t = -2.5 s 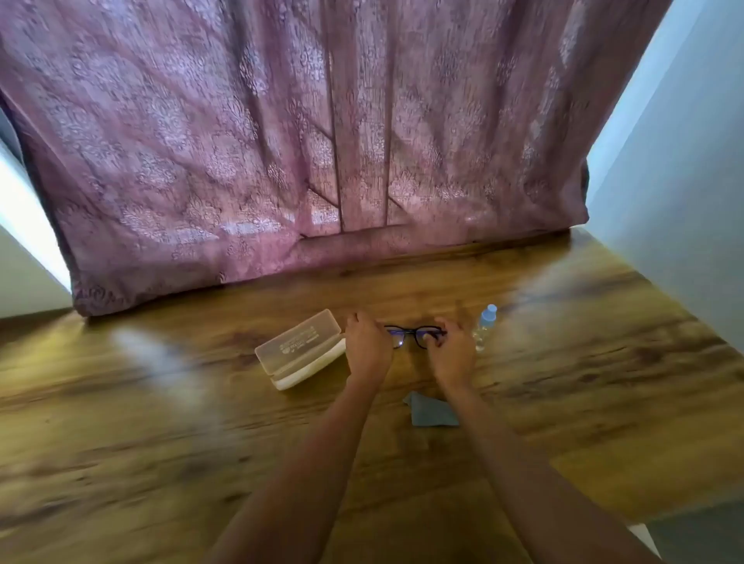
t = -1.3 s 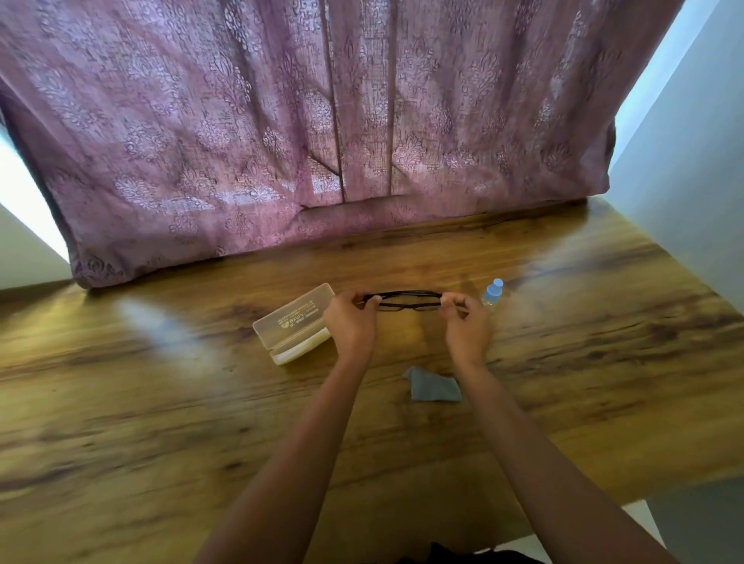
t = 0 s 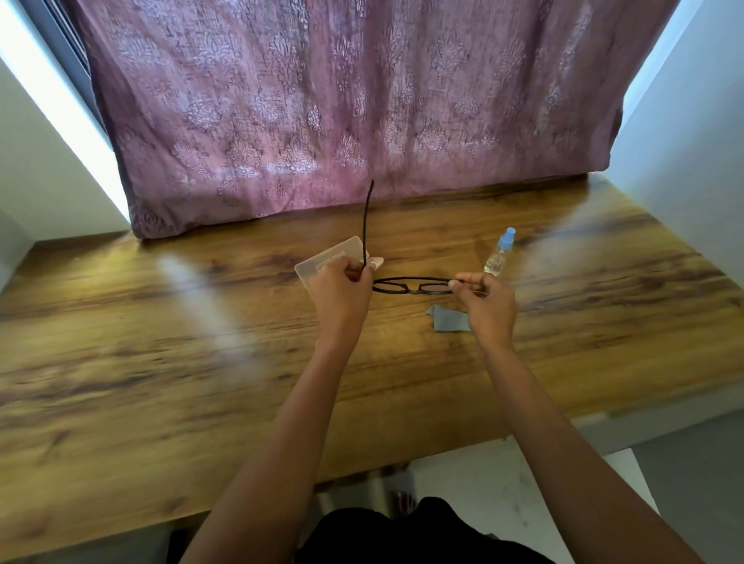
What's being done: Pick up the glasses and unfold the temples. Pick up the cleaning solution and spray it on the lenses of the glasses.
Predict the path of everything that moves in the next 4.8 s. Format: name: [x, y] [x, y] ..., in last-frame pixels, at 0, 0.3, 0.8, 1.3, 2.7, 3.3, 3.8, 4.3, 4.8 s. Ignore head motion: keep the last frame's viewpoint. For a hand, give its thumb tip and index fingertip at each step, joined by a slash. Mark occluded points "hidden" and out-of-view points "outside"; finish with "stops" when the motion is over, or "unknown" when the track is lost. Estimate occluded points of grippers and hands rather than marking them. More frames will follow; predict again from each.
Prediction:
black-framed glasses: [413, 287] [410, 293] [426, 291] [444, 282] [446, 212] [427, 217] [406, 243] stops
small spray bottle with blue top: [499, 254] [499, 254] [499, 254] [499, 254] [496, 247] [467, 234] [423, 256] [405, 262] [417, 255]
left hand: [369, 261]/[366, 266] [368, 264]/[365, 270] [382, 263]/[379, 270] [400, 264]/[398, 268] [411, 216]/[413, 236] [385, 222]/[396, 243] [363, 242]/[372, 261] [360, 241]/[371, 260] [354, 244]/[367, 263]
right hand: [451, 279]/[456, 274] [447, 286]/[448, 277] [473, 268]/[468, 282] [477, 255]/[477, 262] [495, 241]/[498, 240] [456, 235]/[468, 202] [415, 264]/[415, 218] [407, 272]/[397, 229] [416, 267]/[409, 221]

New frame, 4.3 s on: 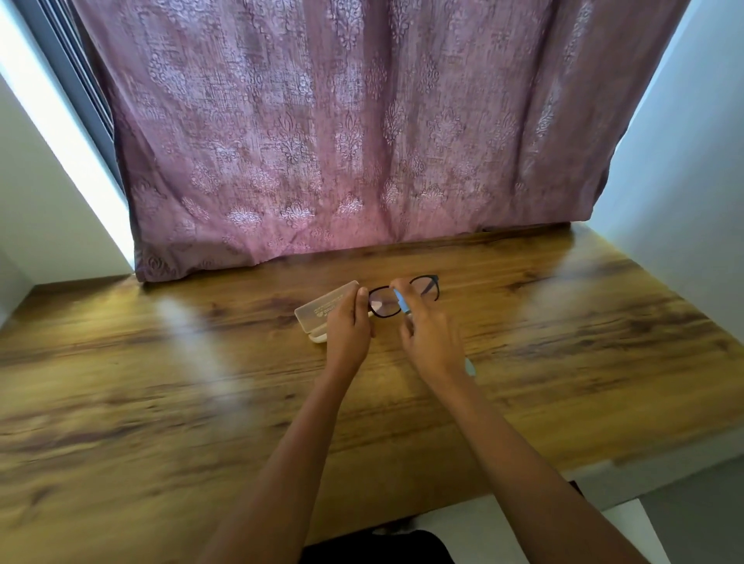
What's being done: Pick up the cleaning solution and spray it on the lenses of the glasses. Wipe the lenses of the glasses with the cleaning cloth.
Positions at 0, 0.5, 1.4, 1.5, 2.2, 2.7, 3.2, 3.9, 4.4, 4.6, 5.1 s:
black-framed glasses: [405, 290] [401, 291] [408, 293] [409, 292] [431, 270] [433, 267] [430, 266] [421, 284] [401, 292] [398, 297] [400, 302]
small spray bottle with blue top: [405, 308] [416, 302] [448, 295] [450, 299] [482, 290] [482, 296] stops
grey cleaning cloth: [468, 367] [468, 367] [468, 367] [468, 367] [468, 367] [468, 367] [468, 367] [446, 359] [452, 330] [422, 308] [389, 327]
left hand: [361, 287]/[371, 306] [355, 290]/[368, 309] [361, 293]/[374, 314] [363, 292]/[375, 313] [389, 273]/[400, 294] [395, 271]/[406, 291] [391, 270]/[402, 289] [379, 287]/[390, 309] [356, 299]/[370, 319] stops
right hand: [406, 317]/[396, 276] [415, 313]/[407, 269] [440, 304]/[440, 266] [442, 307]/[441, 270] [474, 285]/[489, 257] [471, 296]/[484, 290] [474, 302]/[488, 292] [436, 364]/[439, 350] [445, 326]/[446, 314] [412, 301]/[420, 288] [382, 327]/[384, 324]

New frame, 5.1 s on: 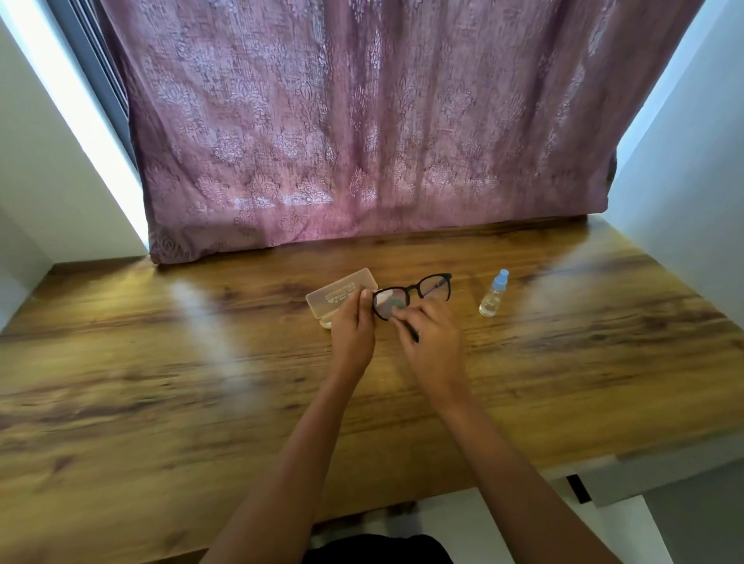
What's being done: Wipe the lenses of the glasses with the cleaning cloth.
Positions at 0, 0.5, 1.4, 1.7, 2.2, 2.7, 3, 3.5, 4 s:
grey cleaning cloth: [402, 314] [397, 308] [391, 294] [412, 304] [399, 309] [386, 307] [403, 285] [392, 307] [381, 310]
right hand: [394, 314]/[397, 311] [391, 318]/[393, 316] [383, 304]/[383, 298] [408, 313]/[408, 305] [395, 318]/[395, 308] [384, 324]/[383, 315] [401, 298]/[401, 291] [393, 322]/[390, 310] [379, 327]/[376, 314]

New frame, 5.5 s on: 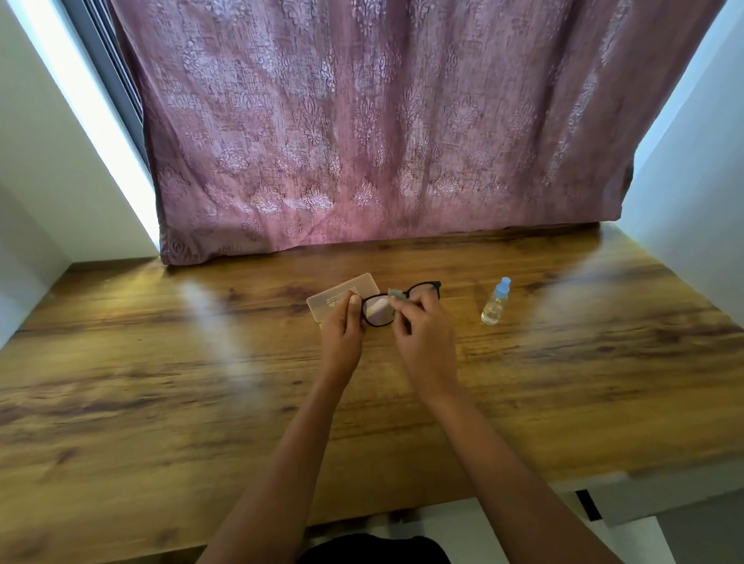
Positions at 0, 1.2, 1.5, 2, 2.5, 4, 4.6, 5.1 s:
black-framed glasses: [401, 295] [397, 295] [394, 290] [383, 293] [392, 293] [383, 302] [383, 299] [379, 308]
grey cleaning cloth: [396, 297] [398, 302] [369, 303] [419, 308] [427, 286] [421, 310] [421, 309] [407, 318]
left hand: [354, 296]/[368, 313] [350, 293]/[363, 312] [347, 290]/[361, 308] [336, 290]/[350, 308] [345, 289]/[359, 306] [336, 295]/[349, 306] [336, 293]/[349, 307] [331, 297]/[345, 308]
right hand: [395, 313]/[392, 297] [391, 314]/[388, 299] [361, 314]/[359, 300] [429, 294]/[427, 276] [415, 296]/[417, 280] [416, 322]/[413, 312] [415, 317]/[411, 304] [399, 328]/[397, 318]

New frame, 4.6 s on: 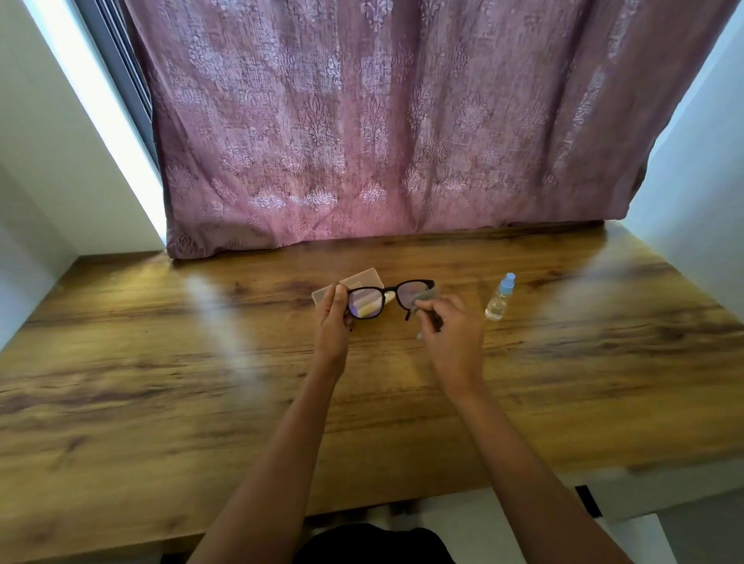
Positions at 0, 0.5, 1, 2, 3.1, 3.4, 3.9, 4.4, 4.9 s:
grey cleaning cloth: [427, 302] [412, 311] [408, 299] [428, 288] [425, 300] [408, 293] [407, 289] [417, 287] [454, 350]
right hand: [421, 310]/[417, 298] [405, 322]/[402, 312] [397, 311]/[393, 299] [422, 290]/[422, 280] [426, 298]/[426, 286] [393, 309]/[394, 293] [396, 299]/[397, 289] [410, 294]/[409, 282] [457, 340]/[458, 332]

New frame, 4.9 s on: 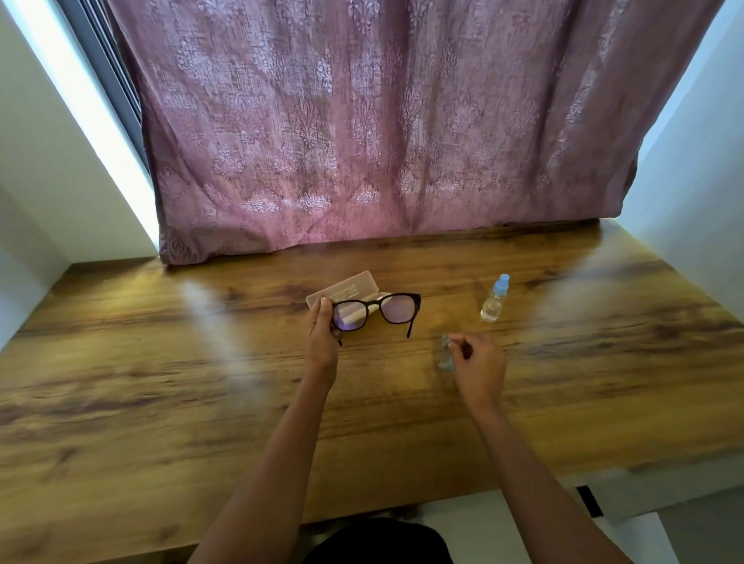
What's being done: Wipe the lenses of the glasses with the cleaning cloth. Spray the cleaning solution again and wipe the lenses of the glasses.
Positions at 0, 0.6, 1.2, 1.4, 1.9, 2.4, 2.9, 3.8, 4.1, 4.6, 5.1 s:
black-framed glasses: [373, 306] [367, 295] [384, 296] [383, 305] [386, 295] [392, 280] [399, 277] [426, 281] stops
small spray bottle with blue top: [495, 299] [495, 299] [495, 299] [495, 299] [495, 299] [495, 299] [488, 301] [421, 302] [420, 304] [418, 303] [461, 290]
grey cleaning cloth: [449, 352] [453, 371] stops
left hand: [325, 298]/[343, 303] [321, 289]/[330, 305] [369, 282]/[372, 264] [367, 295]/[370, 283] [363, 294]/[364, 284] [361, 286]/[360, 285] [371, 283]/[369, 284] [393, 292]/[388, 291] [394, 290]/[392, 287] stops
right hand: [452, 343]/[453, 334] [426, 328]/[424, 307] [446, 302]/[429, 304] [442, 302]/[426, 302] [450, 294]/[441, 292] [501, 304]/[516, 294] [487, 294]/[493, 288] [405, 306]/[407, 267] [406, 308]/[405, 270] [403, 310]/[402, 269] [448, 295]/[445, 265]

